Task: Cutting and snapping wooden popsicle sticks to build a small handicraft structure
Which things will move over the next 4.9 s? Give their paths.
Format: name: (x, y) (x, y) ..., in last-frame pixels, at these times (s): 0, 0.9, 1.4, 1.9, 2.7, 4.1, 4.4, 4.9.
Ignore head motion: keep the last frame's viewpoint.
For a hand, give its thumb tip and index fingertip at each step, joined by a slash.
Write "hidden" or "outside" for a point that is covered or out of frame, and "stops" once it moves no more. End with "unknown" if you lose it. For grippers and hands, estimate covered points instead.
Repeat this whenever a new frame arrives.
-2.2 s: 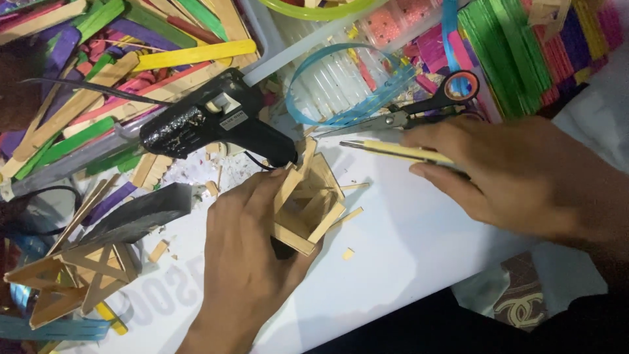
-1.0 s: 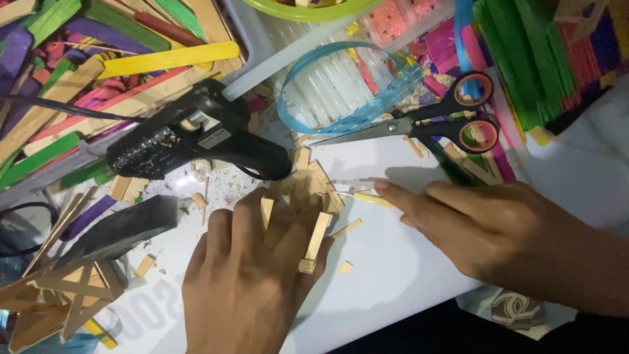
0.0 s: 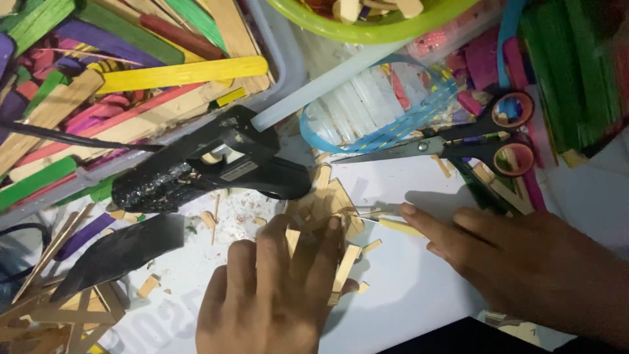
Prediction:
small popsicle-stick structure: (319, 251) (318, 252) (317, 251) (318, 247) (322, 250) (317, 251) (317, 250) (330, 278)
yellow utility knife: (398, 223) (401, 227) (396, 225) (400, 222) (396, 224) (396, 224) (398, 225) (461, 196)
left hand: (330, 241)/(333, 220) (328, 225)/(322, 220) (317, 235)/(332, 216) (320, 245)/(333, 220) (325, 229)/(340, 211) (327, 237)/(334, 228) (330, 238)/(330, 226) (336, 272)/(350, 241)
right hand: (471, 257)/(411, 217) (462, 256)/(409, 221) (472, 262)/(405, 220) (471, 252)/(407, 211) (466, 253)/(403, 211) (458, 250)/(398, 215) (460, 255)/(402, 212) (487, 228)/(465, 169)

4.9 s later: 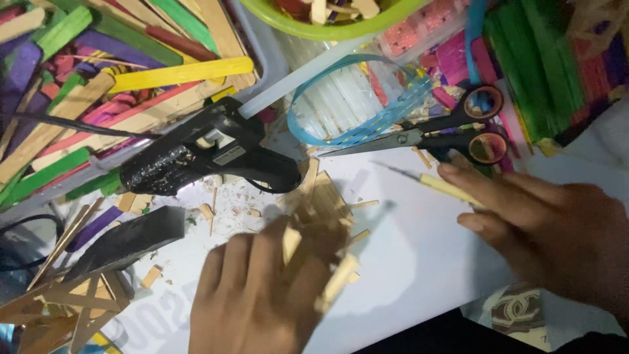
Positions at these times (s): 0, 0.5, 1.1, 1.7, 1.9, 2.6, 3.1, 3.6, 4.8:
small popsicle-stick structure: (316, 258) (320, 315) (288, 313) (310, 289) (310, 290) (303, 302) (335, 268) (355, 296) (334, 281)
yellow utility knife: (442, 186) (371, 190) stops
left hand: (322, 252)/(334, 224) (342, 272)/(350, 269) (329, 266)/(321, 271) (333, 240)/(321, 276) (325, 244)/(322, 283) (357, 297)/(344, 259) outside/(321, 250) (355, 324)/(363, 264) (334, 288)/(329, 246)
right hand: (470, 217)/(447, 162) (423, 281)/(388, 240) (376, 258)/(356, 256) (375, 257)/(369, 231) (372, 264)/(365, 237) (394, 290)/(410, 271) (402, 268)/(400, 258) (397, 266)/(373, 242) (362, 254)/(349, 253)

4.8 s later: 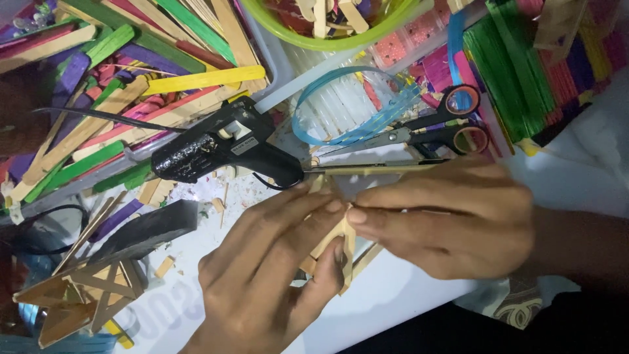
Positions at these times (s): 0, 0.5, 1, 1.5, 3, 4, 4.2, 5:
small popsicle-stick structure: (339, 241) (346, 240) (362, 250) (358, 264) (337, 273) hidden hidden (273, 281)
black scissors with red-lined handles: (406, 135) (406, 135) (406, 135) (406, 135) (406, 135) (588, 180) (523, 234) (410, 305)
left hand: (340, 243)/(335, 210) (349, 250)/(343, 221) (361, 261)/(365, 225) (346, 273)/(356, 236) (319, 279)/(336, 219) unknown
right hand: (363, 223)/(352, 218) (373, 221)/(369, 214) (397, 228)/(393, 236) (400, 184)/(392, 140) (458, 181)/(442, 99) outside/(619, 139) (519, 275)/(521, 204) (442, 263)/(435, 236)

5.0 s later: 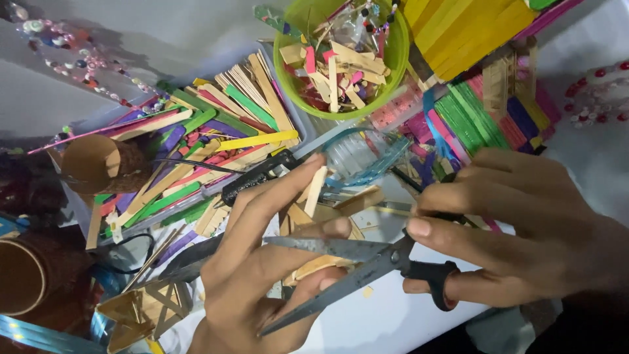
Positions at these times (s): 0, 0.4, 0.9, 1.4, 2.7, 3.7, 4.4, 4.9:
small popsicle-stick structure: (322, 231) (318, 226) (316, 220) (316, 235) (253, 296) (294, 322) (308, 313) (311, 328)
black scissors with red-lined handles: (395, 256) (393, 245) (387, 238) (413, 229) (461, 174) stops
small folded black sandpaper: hidden hidden hidden hidden hidden (390, 264) (335, 302) (351, 307)
left hand: (328, 268)/(338, 240) (333, 256)/(334, 238) (331, 251)/(343, 242) (332, 255)/(328, 215) (262, 319)/(253, 241) (271, 295)/(290, 258) (291, 261)/(315, 239) (292, 280)/(314, 256)
right hand: (428, 259)/(414, 229) (424, 264)/(411, 222) (415, 265)/(409, 219) (421, 301)/(429, 204) (280, 284)/(284, 280) (437, 211)/(356, 224) (340, 261)/(312, 253) (358, 268)/(332, 255)

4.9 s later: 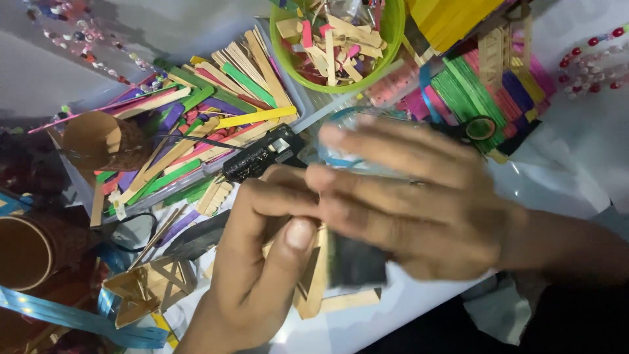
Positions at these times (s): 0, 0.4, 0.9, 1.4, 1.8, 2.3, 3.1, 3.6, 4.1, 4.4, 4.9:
small popsicle-stick structure: (316, 275) (321, 277) (312, 265) (324, 248) (321, 246) (326, 245) (321, 257) (332, 228) (339, 259) (342, 256) (341, 241)
small folded black sandpaper: (354, 256) (347, 253) (337, 240) (344, 213) (334, 206) (325, 202) (333, 214) (413, 154) (355, 205) (350, 206) (374, 151)
left hand: (297, 230)/(318, 212) (308, 222)/(329, 215) (295, 205)/(314, 191) (295, 204)/(313, 186) (293, 201)/(304, 182) (296, 193)/(307, 185) (296, 189)/(307, 188) (295, 201)/(321, 175) (315, 188)/(342, 167) (317, 187)/(324, 202) (319, 190)/(333, 196)
right hand: (359, 223)/(335, 204) (326, 220)/(318, 207) (366, 211)/(313, 193) (363, 206)/(322, 167) (349, 204)/(333, 179) (332, 189)/(322, 180) (346, 195)/(330, 193) (405, 149)/(400, 131) (385, 202)/(356, 192) (360, 155)/(366, 146) (407, 161)/(381, 144)

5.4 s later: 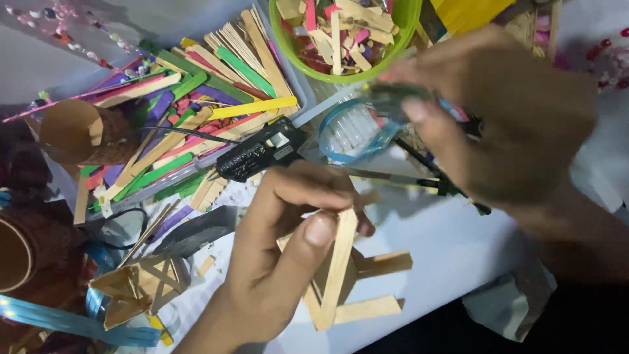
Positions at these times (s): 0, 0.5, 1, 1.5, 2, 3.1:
small popsicle-stick structure: (342, 264) (337, 249) (349, 183) (360, 173) (365, 186) (326, 230)
small folded black sandpaper: (398, 100) (405, 82) stops
left hand: (319, 223)/(341, 206) (332, 228)/(336, 202) (318, 213)/(312, 187) (324, 221)/(316, 196) (312, 217)/(303, 211) (299, 253)/(284, 238)
right hand: (415, 82)/(392, 80) (368, 241)/(354, 220) (380, 178)/(373, 148) (388, 185)/(398, 116) (390, 193)/(395, 122) (402, 170)/(381, 116)

